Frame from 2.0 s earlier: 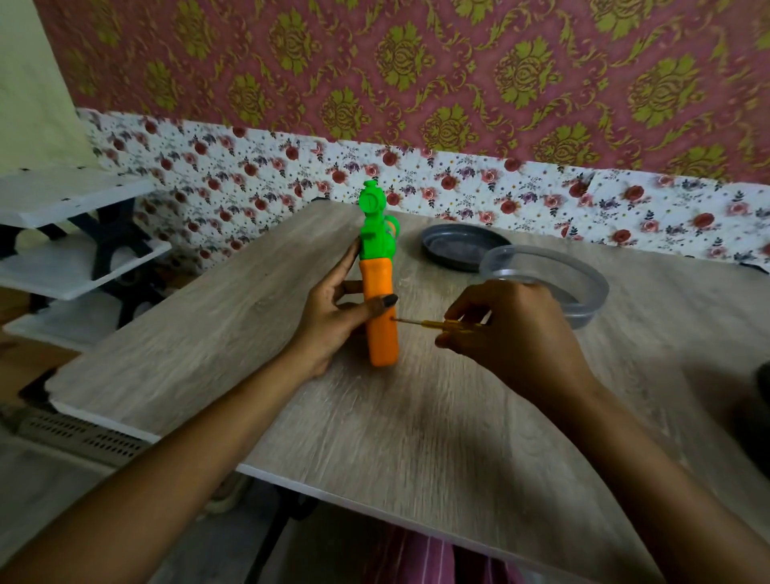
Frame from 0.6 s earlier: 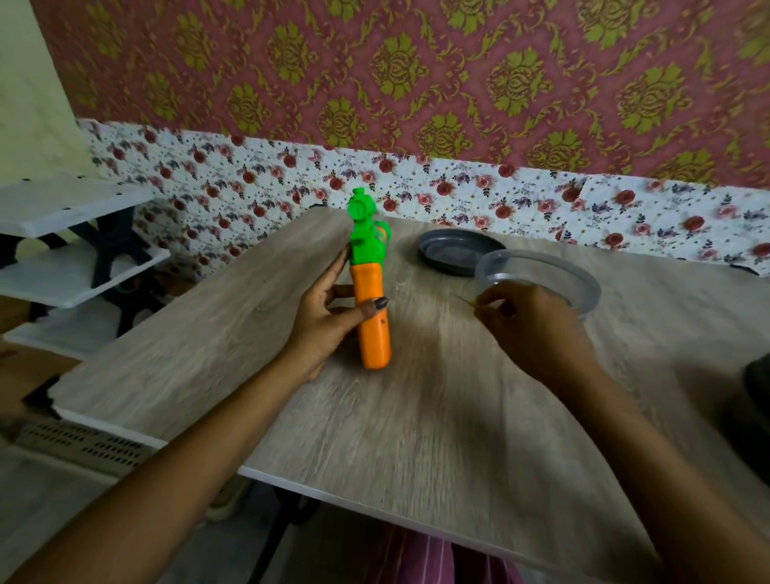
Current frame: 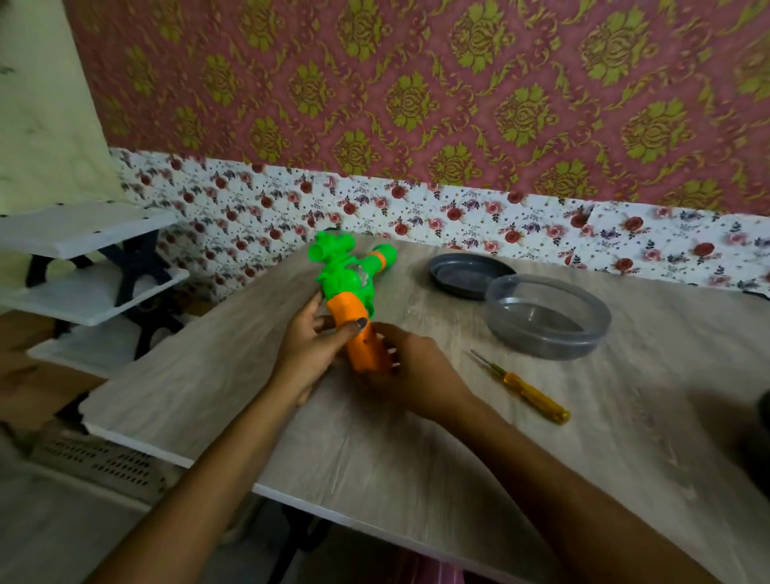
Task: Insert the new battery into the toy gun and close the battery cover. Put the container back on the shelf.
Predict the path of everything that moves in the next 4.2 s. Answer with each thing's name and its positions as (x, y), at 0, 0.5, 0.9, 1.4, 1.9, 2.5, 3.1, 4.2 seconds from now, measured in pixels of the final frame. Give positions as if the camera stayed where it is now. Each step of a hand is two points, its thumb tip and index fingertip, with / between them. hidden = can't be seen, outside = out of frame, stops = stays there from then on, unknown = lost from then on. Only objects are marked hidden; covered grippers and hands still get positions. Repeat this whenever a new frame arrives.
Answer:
green and orange toy gun: (348, 287) (288, 302) stops
small dark grey lid: (470, 275) (470, 275) (470, 275) (462, 277) (562, 261) (546, 314) (539, 310) (536, 313)
small clear round container: (547, 317) (547, 317) (547, 317) (548, 321) (553, 341) (551, 356) (542, 352) (535, 359)
left hand: (358, 325)/(340, 286) (286, 331)/(280, 342) (423, 283)/(422, 262) (464, 296)/(465, 285) (530, 219)/(524, 205) (516, 275)/(508, 286) (502, 278)/(500, 290) (494, 287)/(485, 285)
right hand: (357, 375)/(365, 332) (302, 367)/(311, 346) (458, 311)/(464, 281) (539, 332)/(536, 316) (615, 240)/(620, 232) (586, 282)/(590, 319) (573, 291)/(585, 323) (563, 315)/(578, 317)

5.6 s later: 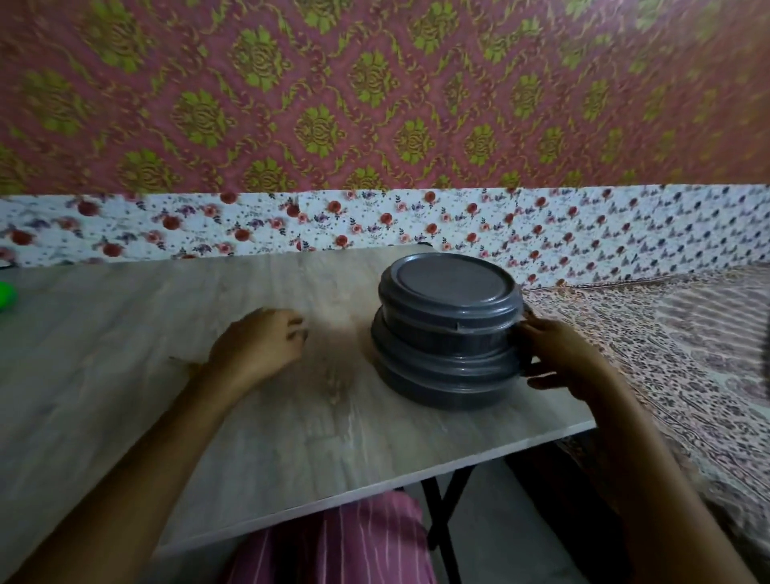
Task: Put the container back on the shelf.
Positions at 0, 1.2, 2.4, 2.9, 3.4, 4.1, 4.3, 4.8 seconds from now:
yellow screwdriver: (192, 367) (93, 302) outside hidden outside hidden hidden hidden
small dark grey lid: (450, 283) (227, 256) outside outside outside outside outside outside
small clear round container: (449, 336) (237, 308) outside outside outside outside outside outside
large round container with grey lid: (448, 376) (228, 319) outside hidden outside outside outside hidden
left hand: (307, 321)/(306, 315) (97, 330)/(99, 316) outside unknown
right hand: (511, 320)/(504, 335) (283, 269)/(279, 287) outside outside outside outside outside outside

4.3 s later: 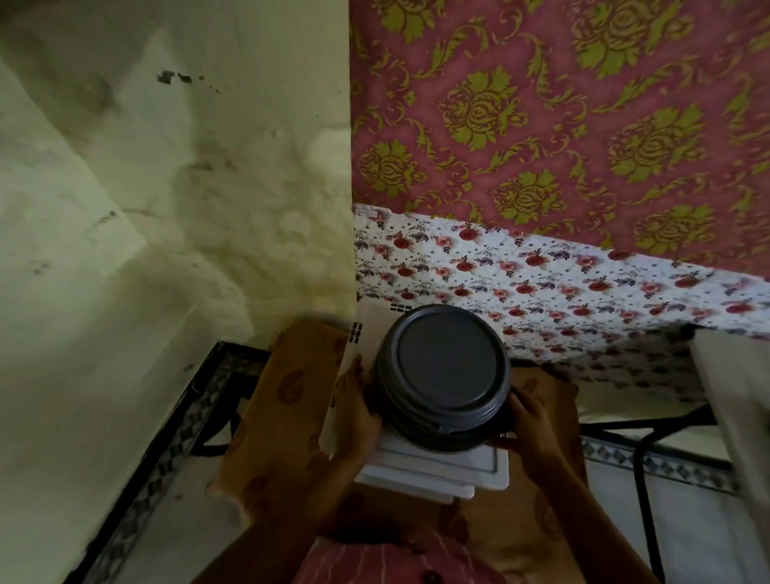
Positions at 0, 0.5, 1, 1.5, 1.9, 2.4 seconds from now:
small dark grey lid: (445, 361) (466, 391) (451, 395) outside outside (409, 474)
small clear round container: (440, 424) (455, 454) (444, 458) outside outside (407, 513)
large round container with grey lid: (440, 442) (445, 484) stops
left hand: (382, 390)/(357, 361) (397, 389)/(389, 363) (390, 401)/(377, 366) outside/(357, 574) outside (369, 490)/(363, 472)
right hand: (500, 390)/(488, 383) (542, 406)/(524, 409) (504, 418)/(502, 405) outside outside (439, 500)/(443, 485)

